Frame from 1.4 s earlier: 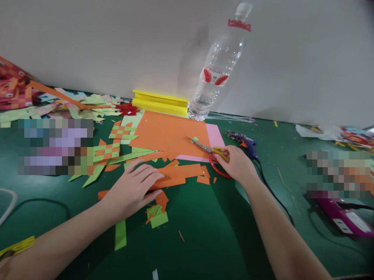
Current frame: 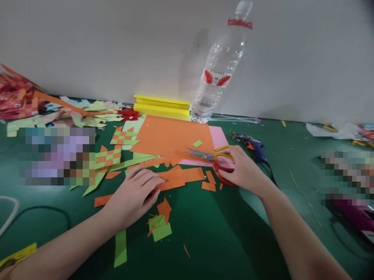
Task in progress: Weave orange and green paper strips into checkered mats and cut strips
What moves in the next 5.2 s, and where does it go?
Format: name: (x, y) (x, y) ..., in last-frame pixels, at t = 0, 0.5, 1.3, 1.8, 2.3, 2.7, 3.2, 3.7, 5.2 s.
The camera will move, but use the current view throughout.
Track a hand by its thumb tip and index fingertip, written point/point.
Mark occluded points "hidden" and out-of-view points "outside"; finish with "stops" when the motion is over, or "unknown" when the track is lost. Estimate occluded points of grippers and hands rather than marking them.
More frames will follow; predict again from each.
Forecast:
scissors with red and yellow handles: (214, 159) (216, 161) (220, 182) (213, 181) (209, 181) (212, 179) (217, 176) (210, 181) (206, 181)
left hand: (157, 187)/(163, 185) (157, 187)/(165, 184) (157, 189)/(167, 183) (154, 186)/(168, 180) (144, 188)/(169, 183) (148, 188)/(168, 182) (156, 186)/(166, 178) (157, 186)/(165, 179) (158, 192)/(172, 182)
right hand: (218, 168)/(218, 156) (221, 170)/(220, 156) (231, 187)/(217, 174) (223, 187)/(210, 173) (219, 187)/(206, 173) (222, 186)/(210, 170) (225, 184)/(214, 165) (220, 187)/(209, 171) (217, 188)/(204, 175)

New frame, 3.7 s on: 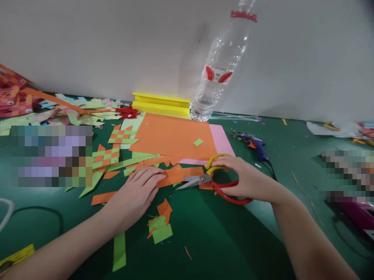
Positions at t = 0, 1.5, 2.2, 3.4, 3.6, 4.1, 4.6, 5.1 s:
left hand: (157, 186)/(165, 179) (158, 192)/(172, 181) (166, 210)/(174, 180) (167, 214)/(178, 182) (168, 214)/(178, 181) (167, 213)/(177, 182) (167, 209)/(177, 181) (169, 209)/(178, 180)

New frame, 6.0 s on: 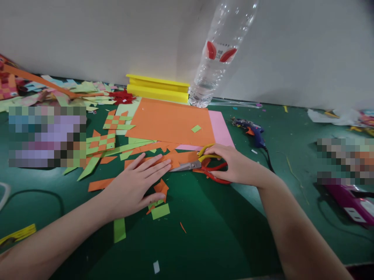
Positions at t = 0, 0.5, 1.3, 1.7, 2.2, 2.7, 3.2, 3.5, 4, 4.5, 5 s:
scissors with red and yellow handles: (202, 165) (198, 167) (198, 167) (198, 166) (198, 165) (198, 166) (194, 166) (194, 166) (196, 166) (196, 167) (193, 167)
left hand: (165, 197)/(175, 166) (166, 197)/(175, 165) (166, 195)/(175, 164) (165, 193)/(173, 161) (153, 173)/(162, 163) (153, 171)/(164, 167) (150, 170)/(166, 166) (148, 170)/(167, 166) (145, 170)/(165, 166) stops
right hand: (210, 172)/(202, 160) (207, 174)/(198, 162) (206, 176)/(199, 163) (206, 174)/(198, 161) (207, 173)/(199, 161) (207, 174)/(199, 161) (202, 174)/(194, 159) (202, 174)/(194, 159) (205, 173)/(197, 159) (205, 173)/(196, 160) (202, 175)/(193, 161)

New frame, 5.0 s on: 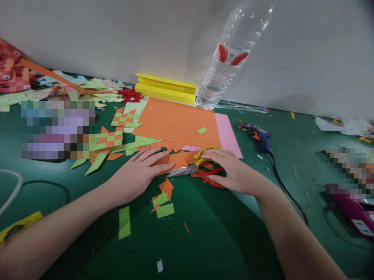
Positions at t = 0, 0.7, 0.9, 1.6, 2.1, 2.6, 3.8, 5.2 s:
scissors with red and yellow handles: (198, 169) (195, 170) (195, 171) (191, 172) (193, 172) (197, 171) (202, 169) (192, 171)
long orange paper strip: (157, 169) (156, 168) (157, 168) (157, 168) (158, 169) (160, 169) (166, 167) (162, 169)
left hand: (148, 170)/(171, 166) (146, 169)/(171, 166) (146, 170)/(171, 166) (145, 170)/(171, 166) (153, 167)/(171, 161) (160, 168)/(161, 160) (157, 166)/(164, 164) (155, 166)/(171, 168)
right hand: (207, 177)/(199, 162) (203, 178)/(196, 164) (204, 179)/(196, 163) (200, 179)/(192, 165) (201, 180)/(195, 166) (206, 179)/(201, 166) (210, 177)/(205, 164) (199, 181)/(195, 164)

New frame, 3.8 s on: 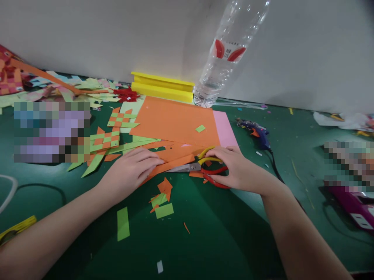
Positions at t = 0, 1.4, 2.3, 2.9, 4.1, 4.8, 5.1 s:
scissors with red and yellow handles: (200, 167) (190, 170) (187, 172) (180, 165) (185, 166) (182, 168) (182, 167)
left hand: (155, 166)/(162, 164) (153, 166)/(169, 167) (153, 166)/(168, 167) (147, 158)/(161, 149) (147, 157)/(162, 156) (146, 162)/(161, 166) (147, 163)/(161, 166)
right hand: (208, 176)/(204, 162) (197, 180)/(193, 163) (195, 181)/(189, 165) (190, 172)/(183, 159) (194, 175)/(189, 160) (191, 177)/(184, 162) (191, 177)/(184, 162)

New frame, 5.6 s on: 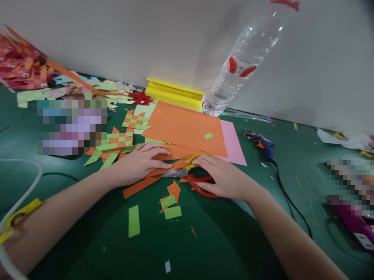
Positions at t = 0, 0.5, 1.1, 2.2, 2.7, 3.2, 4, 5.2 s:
scissors with red and yellow handles: (187, 173) (185, 174) (181, 177) (175, 183) (172, 184) (171, 185) (169, 189) (217, 139)
left hand: (157, 166)/(169, 169) (159, 166)/(170, 168) (158, 165)/(170, 168) (162, 169)/(170, 169) (162, 167)/(171, 169) (162, 168)/(170, 169) (162, 167)/(171, 167) (165, 176)/(169, 171)
right hand: (195, 183)/(190, 168) (194, 184)/(188, 167) (191, 186)/(186, 170) (185, 193)/(181, 176) (181, 195)/(178, 178) (181, 196)/(179, 178) (178, 199)/(176, 179) (216, 148)/(216, 139)

